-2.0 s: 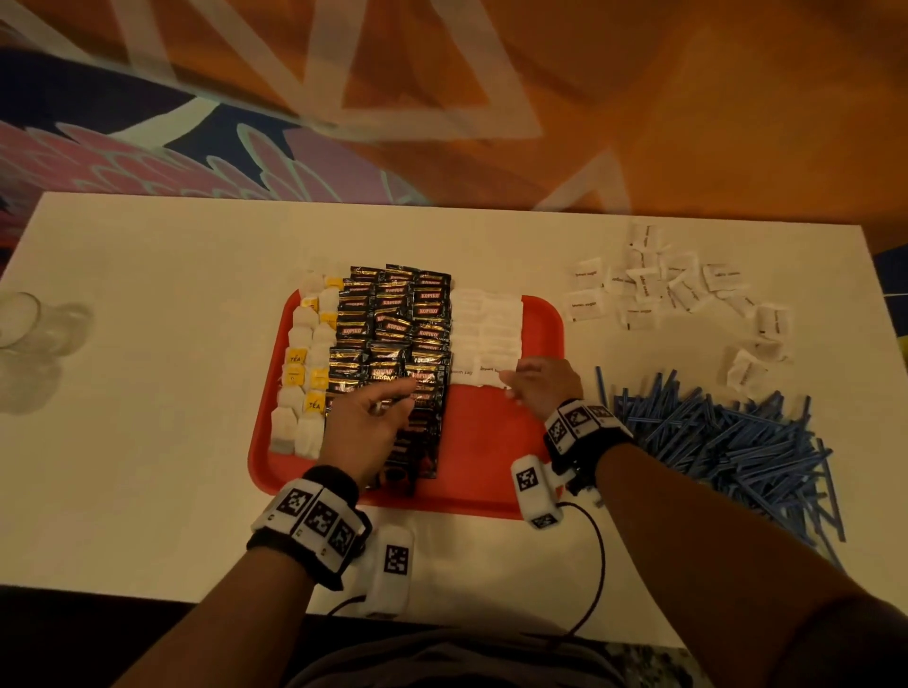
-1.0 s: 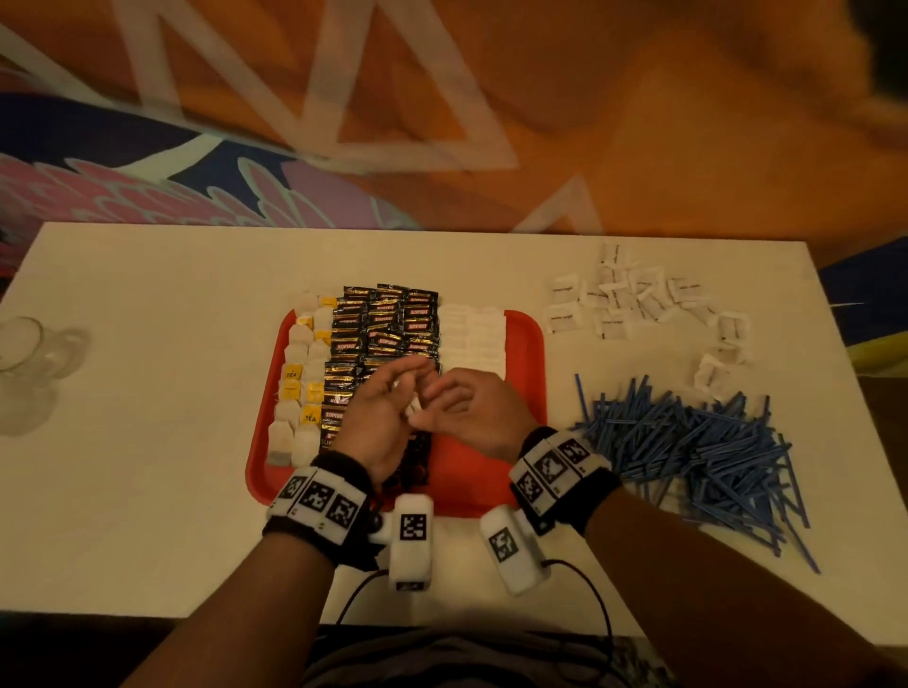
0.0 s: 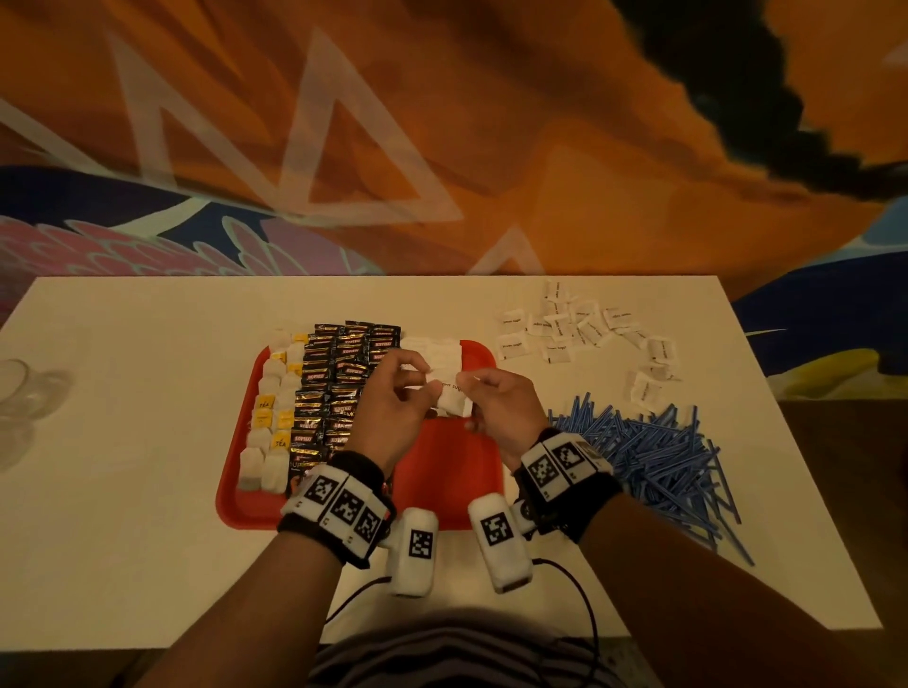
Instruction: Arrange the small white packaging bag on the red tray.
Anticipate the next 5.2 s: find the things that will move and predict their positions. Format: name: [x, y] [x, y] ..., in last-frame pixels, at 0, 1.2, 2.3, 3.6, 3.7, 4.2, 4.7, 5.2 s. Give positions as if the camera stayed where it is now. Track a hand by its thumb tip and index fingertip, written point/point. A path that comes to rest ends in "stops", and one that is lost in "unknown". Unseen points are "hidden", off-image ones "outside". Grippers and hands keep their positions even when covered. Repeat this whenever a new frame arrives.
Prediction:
small white sugar packet: [450, 392] [421, 419] [416, 412] stops
bunch of white sugar packets: [533, 338] [533, 338] [533, 338] [555, 348] [559, 356] [555, 357] [520, 381] [449, 415]
left hand: [438, 385]/[430, 372] [313, 432]/[323, 418] [344, 407]/[352, 402] [557, 360]/[557, 341] [561, 366]/[552, 342] [559, 371]/[556, 353] [524, 367]/[535, 363] [455, 356]/[485, 384]
right hand: [459, 376]/[453, 381] [430, 411]/[443, 405] [438, 416]/[439, 413] [614, 450]/[615, 454] [612, 448]/[615, 452] [616, 453]/[620, 456] [580, 398]/[586, 403] [449, 415]/[449, 405]

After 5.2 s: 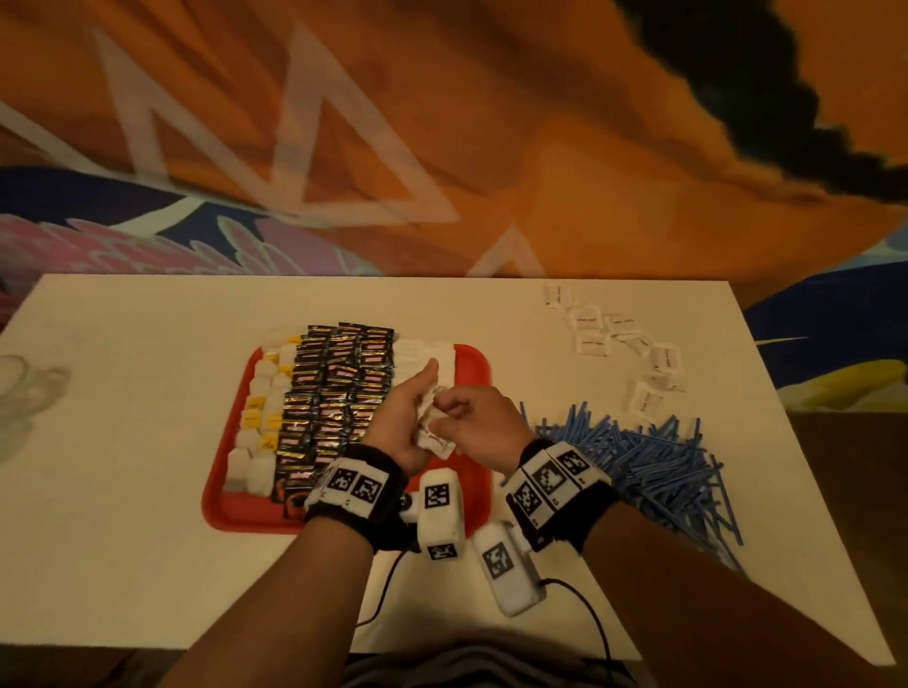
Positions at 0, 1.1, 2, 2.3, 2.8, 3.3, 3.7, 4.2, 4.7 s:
bunch of white sugar packets: [431, 424] [318, 445] [334, 472] [332, 469] [348, 459] [370, 447] [359, 449] stops
small white sugar packet: hidden [365, 422] [436, 421] [437, 419] [434, 418] hidden hidden hidden hidden
left hand: [438, 363]/[468, 393] [352, 428]/[349, 422] [356, 431]/[358, 442] [349, 429]/[353, 439] [361, 434]/[371, 427] [382, 432]/[398, 410] [377, 421]/[390, 408] [392, 418]/[386, 410] [379, 413]/[378, 410]
right hand: [430, 424]/[429, 414] [385, 398]/[385, 401] [438, 416]/[452, 412] [440, 413]/[454, 413] [443, 421]/[458, 413] [391, 421]/[394, 416] [416, 395]/[414, 402] [395, 402]/[403, 404] [392, 425]/[399, 422]

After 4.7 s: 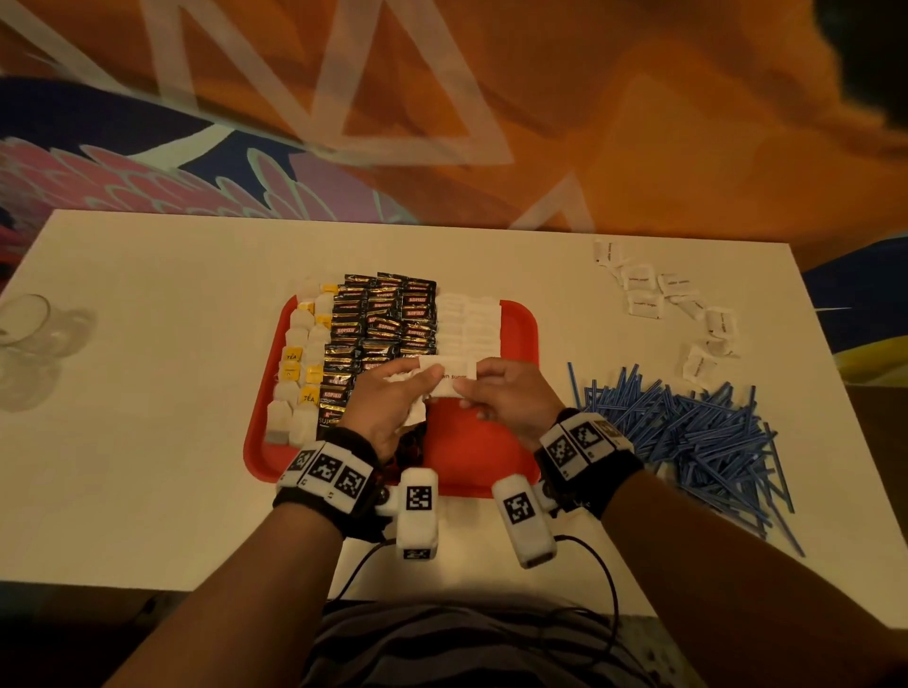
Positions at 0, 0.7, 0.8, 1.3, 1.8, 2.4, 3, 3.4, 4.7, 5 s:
bunch of white sugar packets: [413, 409] [352, 426] [345, 426] [347, 423] [373, 418] [433, 392] [413, 390] [412, 394] [367, 414] [364, 408]
small white sugar packet: hidden hidden hidden hidden hidden [454, 381] [454, 373] [452, 373] [476, 387] [477, 389]
left hand: [439, 367]/[435, 364] [367, 380]/[369, 387] [362, 380]/[363, 387] [364, 379]/[365, 386] [383, 392]/[395, 387] [440, 347]/[454, 357] [433, 356]/[434, 362] [433, 361]/[433, 361] [388, 392]/[391, 394] [385, 386]/[389, 388]
right hand: [452, 380]/[458, 378] [460, 384]/[474, 379] [456, 382]/[470, 379] [457, 385]/[467, 389] [469, 387]/[470, 385] [460, 376]/[465, 375] [462, 352]/[464, 345] [462, 351]/[454, 364] [480, 386]/[491, 388] [480, 388]/[495, 378]

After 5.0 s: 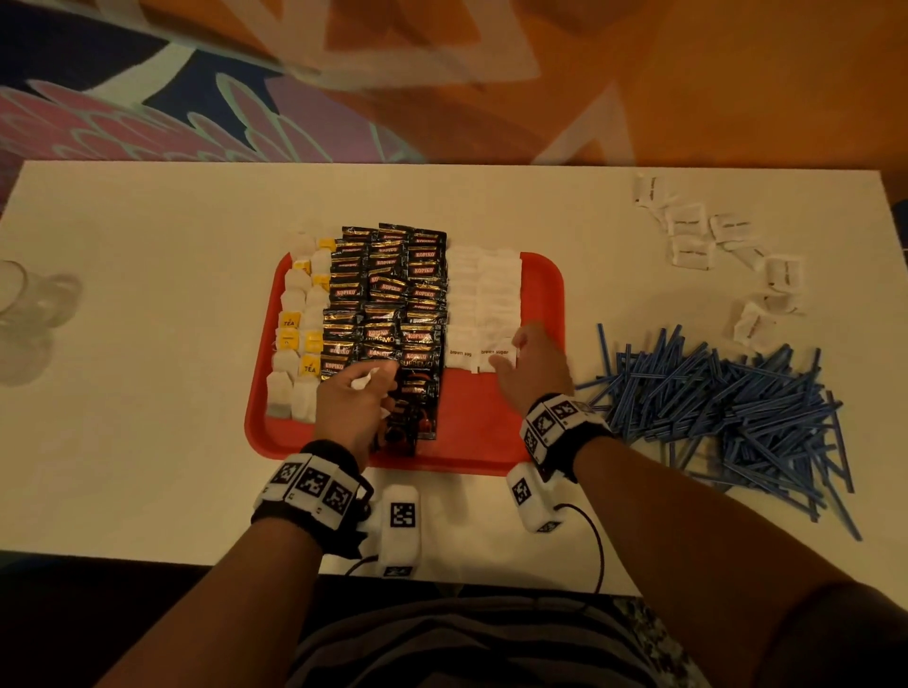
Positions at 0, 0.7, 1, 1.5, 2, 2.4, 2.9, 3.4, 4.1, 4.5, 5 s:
bunch of white sugar packets: [366, 384] [426, 376] [454, 355] [428, 343] [408, 364] [377, 371] [343, 378] [312, 385] [375, 395] [448, 383] [433, 365]
small white sugar packet: hidden hidden [477, 336] [471, 347] [464, 366] [449, 366] [473, 368] [460, 364] stops
left hand: [389, 359]/[393, 361] [417, 321]/[441, 367] [423, 294]/[473, 351] [453, 334]/[458, 343] [443, 342]/[449, 358] [417, 326]/[431, 351] [360, 347]/[374, 371] [332, 355]/[347, 380] [365, 343]/[394, 369] [436, 314]/[479, 357] [473, 339]/[479, 356]
right hand: [497, 356]/[514, 344] [444, 356]/[455, 356] [479, 335]/[488, 334] [479, 356]/[487, 337] [460, 332]/[464, 351] [456, 369]/[461, 366] [475, 368]/[493, 359] [466, 362]/[485, 369] [462, 359]/[464, 346] [466, 371]/[466, 364] [489, 346]/[494, 349]

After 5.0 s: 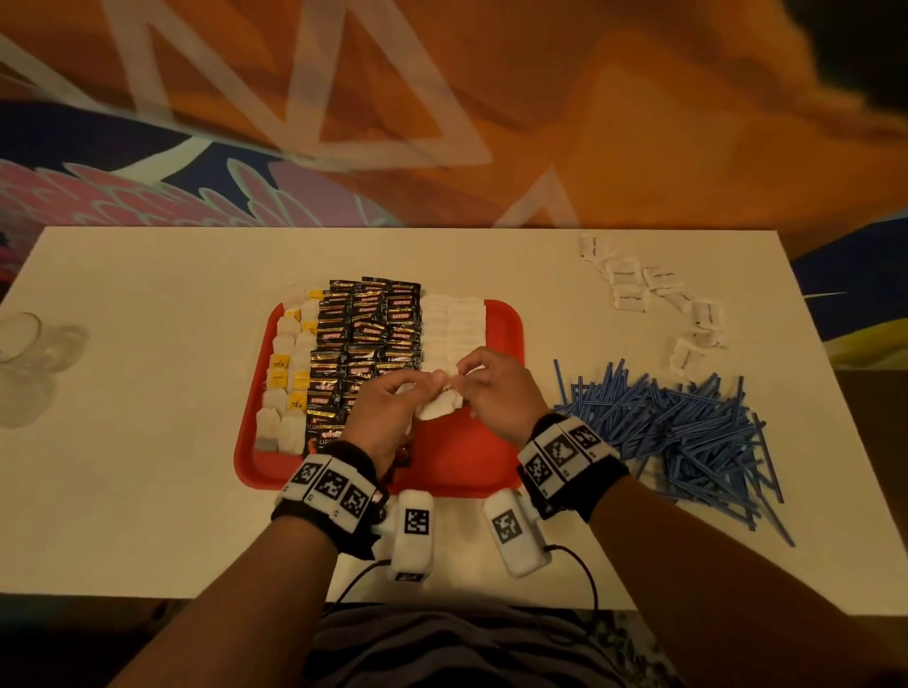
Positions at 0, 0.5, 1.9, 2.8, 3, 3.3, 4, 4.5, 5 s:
bunch of white sugar packets: [404, 390] hidden hidden [343, 443] [342, 437] [367, 419] stops
small white sugar packet: [441, 400] [428, 390] [456, 406] [461, 401] [460, 398] hidden hidden hidden hidden
small white sugar packet: hidden hidden hidden hidden hidden hidden [405, 377] [394, 375] [391, 358]
left hand: [438, 367]/[444, 383] [423, 390]/[430, 391] [375, 386]/[384, 400] [356, 400]/[370, 414] [343, 391]/[368, 415] [361, 371]/[393, 400] [397, 370]/[408, 377] [385, 366]/[395, 369] [388, 369]/[394, 365]
right hand: [453, 374]/[456, 376] [435, 367]/[438, 367] [456, 403]/[470, 407] [456, 408]/[452, 393] [453, 398]/[453, 383] [401, 385]/[406, 383] [418, 353]/[424, 357] [392, 372]/[408, 360] [400, 367]/[412, 362]

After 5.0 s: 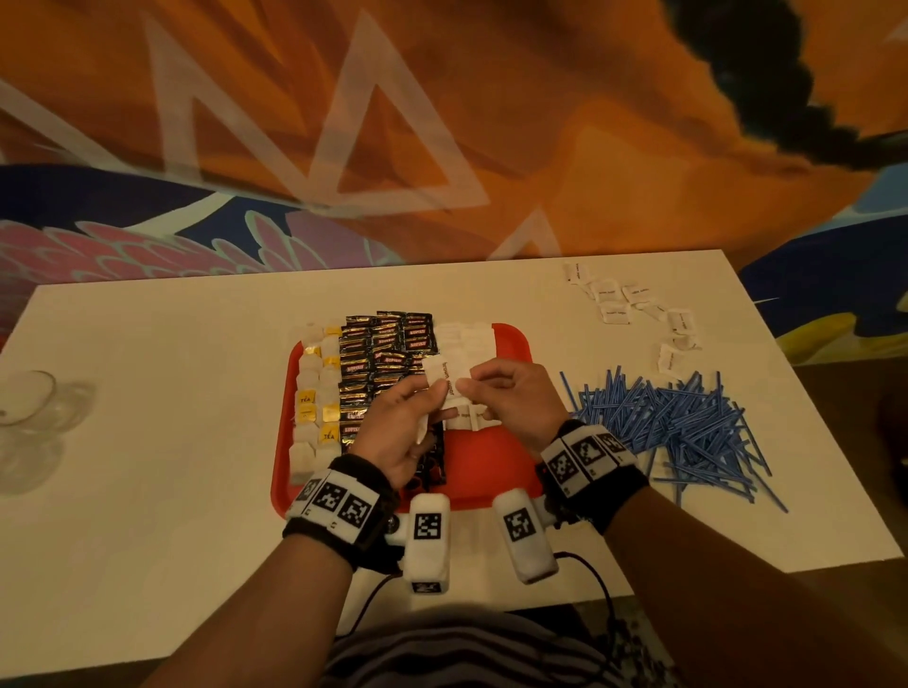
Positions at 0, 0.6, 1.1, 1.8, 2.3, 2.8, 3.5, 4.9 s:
bunch of white sugar packets: [421, 427] [413, 428] [407, 429] [356, 477] hidden hidden hidden hidden
small white sugar packet: [447, 373] [447, 385] [453, 402] [458, 428] stops
small white sugar packet: hidden hidden hidden hidden [378, 467] [432, 413] [462, 398] [489, 426]
left hand: [442, 384]/[445, 381] [438, 373]/[446, 378] [421, 382]/[426, 381] [362, 438]/[369, 436] [374, 438]/[391, 431] [430, 411]/[434, 386] [444, 397]/[443, 388] [378, 466]/[381, 471]
right hand: [455, 380]/[466, 375] [451, 381]/[461, 378] [460, 399]/[473, 401] [463, 418]/[475, 419] [471, 414]/[484, 416] [435, 408]/[440, 407] [467, 400]/[472, 394] [491, 422]/[502, 417]

